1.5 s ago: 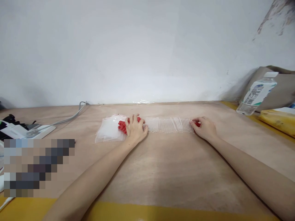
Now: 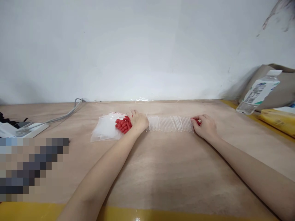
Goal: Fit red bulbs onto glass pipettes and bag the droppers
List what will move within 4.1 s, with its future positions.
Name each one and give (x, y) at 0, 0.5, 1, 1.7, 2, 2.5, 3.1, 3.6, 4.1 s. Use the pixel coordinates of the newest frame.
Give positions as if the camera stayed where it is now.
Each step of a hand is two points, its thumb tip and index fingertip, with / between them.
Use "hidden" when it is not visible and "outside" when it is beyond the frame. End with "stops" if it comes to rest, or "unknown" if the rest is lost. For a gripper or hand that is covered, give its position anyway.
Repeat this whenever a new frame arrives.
red rubber bulb: (196, 120) (167, 125) (165, 130) (165, 132) (165, 134) (164, 137) (165, 135) (166, 137) (167, 134)
clear glass pipette: (147, 125) (154, 127) (156, 131) (156, 133) stops
left hand: (146, 118)/(142, 118) (151, 129)/(154, 128) (153, 132)/(156, 131) (154, 134)/(158, 133) (153, 135)/(159, 133) (154, 137)/(159, 135) (150, 134)/(158, 132) (155, 137)/(158, 134) (156, 136)/(158, 135)
right hand: (193, 119)/(193, 120) (168, 126)/(164, 126) (165, 131)/(161, 131) (164, 134)/(161, 134) (165, 135)/(161, 134) (165, 138)/(161, 137) (164, 136)/(159, 137) (163, 137)/(160, 138) (163, 136)/(161, 136)

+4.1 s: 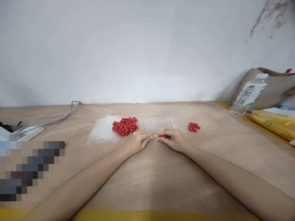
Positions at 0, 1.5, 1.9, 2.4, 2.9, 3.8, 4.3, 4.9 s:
right hand: (159, 138)/(158, 138) (158, 139)/(157, 135) (161, 138)/(158, 131) (162, 136)/(160, 136) stops

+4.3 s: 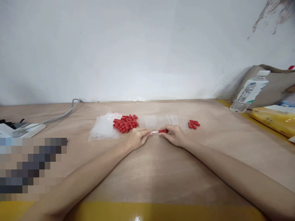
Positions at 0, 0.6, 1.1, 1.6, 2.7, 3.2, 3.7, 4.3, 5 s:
red rubber bulb: (163, 131) (163, 131) (164, 130) (183, 109) (177, 115) stops
clear glass pipette: (153, 132) (153, 133) (153, 131) (189, 117) (180, 122) stops
red rubber bulb: hidden hidden hidden hidden (193, 121) (192, 121) (178, 109) (161, 127) (162, 132)
clear glass pipette: hidden hidden hidden hidden hidden hidden (154, 121) (153, 128) (153, 133)
left hand: (151, 134)/(154, 132) (151, 134)/(152, 134) (150, 134)/(152, 133) (149, 131)/(150, 129) (159, 123)/(157, 124) (170, 119)/(166, 119) (154, 120)/(154, 120) (148, 130)/(153, 128) (147, 133)/(156, 132)
right hand: (161, 134)/(159, 133) (162, 133)/(160, 132) (162, 132)/(160, 132) (179, 105)/(181, 105) (191, 121)/(192, 121) (193, 122)/(191, 122) (177, 113)/(175, 112) (161, 129)/(156, 128) (161, 133)/(158, 135)

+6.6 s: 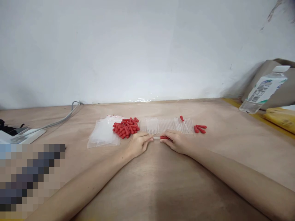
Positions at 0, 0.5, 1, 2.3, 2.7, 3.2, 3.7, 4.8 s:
red rubber bulb: (165, 138) (165, 134) (182, 108) (179, 118) (177, 117) (179, 118) stops
clear glass pipette: (155, 138) (154, 137) (187, 117) (182, 127) stops
red rubber bulb: hidden hidden hidden hidden hidden hidden (205, 132) (183, 122)
left hand: (153, 139)/(155, 138) (153, 139)/(156, 136) (153, 139)/(155, 130) (154, 140)/(156, 134) (154, 140)/(155, 134) (153, 140)/(155, 135) (153, 140)/(154, 137) (169, 121)/(164, 122)
right hand: (162, 140)/(160, 140) (163, 136)/(161, 133) (180, 110)/(179, 109) (179, 123)/(181, 125) (179, 121)/(180, 124) (178, 120)/(181, 120) unknown

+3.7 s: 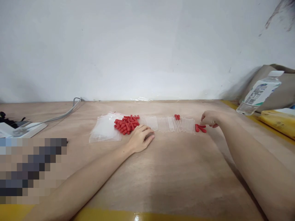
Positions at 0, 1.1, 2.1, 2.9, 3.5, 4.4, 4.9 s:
red rubber bulb: (203, 130) (183, 120) (164, 135) (165, 138) (165, 135) (164, 138) (164, 139)
clear glass pipette: hidden (168, 123) (154, 136) (155, 139) (155, 136) (154, 139) (154, 140)
left hand: (153, 136)/(154, 134) (169, 119)/(164, 120) (150, 137)/(153, 136) (152, 139)/(154, 139) (150, 138)/(154, 136) (152, 139)/(157, 137) (153, 141)/(158, 138)

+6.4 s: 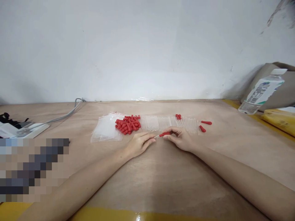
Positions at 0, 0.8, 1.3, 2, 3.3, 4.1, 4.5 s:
red rubber bulb: (165, 134) (179, 112) (179, 114) stops
clear glass pipette: (154, 138) (184, 121) stops
red rubber bulb: (207, 123) (207, 123) (207, 123) (190, 110) (166, 131) (167, 131) (167, 133)
clear glass pipette: hidden hidden hidden (168, 122) (156, 131) (156, 131) (156, 134)
left hand: (154, 140)/(157, 135) (154, 141)/(157, 136) (163, 126)/(163, 125) (168, 117)/(163, 119) (149, 135)/(158, 132) (151, 134)/(156, 131) (153, 136)/(156, 135)
right hand: (165, 136)/(162, 134) (178, 113)/(178, 111) (204, 123)/(200, 122) (187, 113)/(185, 114) (164, 134)/(160, 134) (165, 133)/(161, 132) (164, 135)/(161, 135)

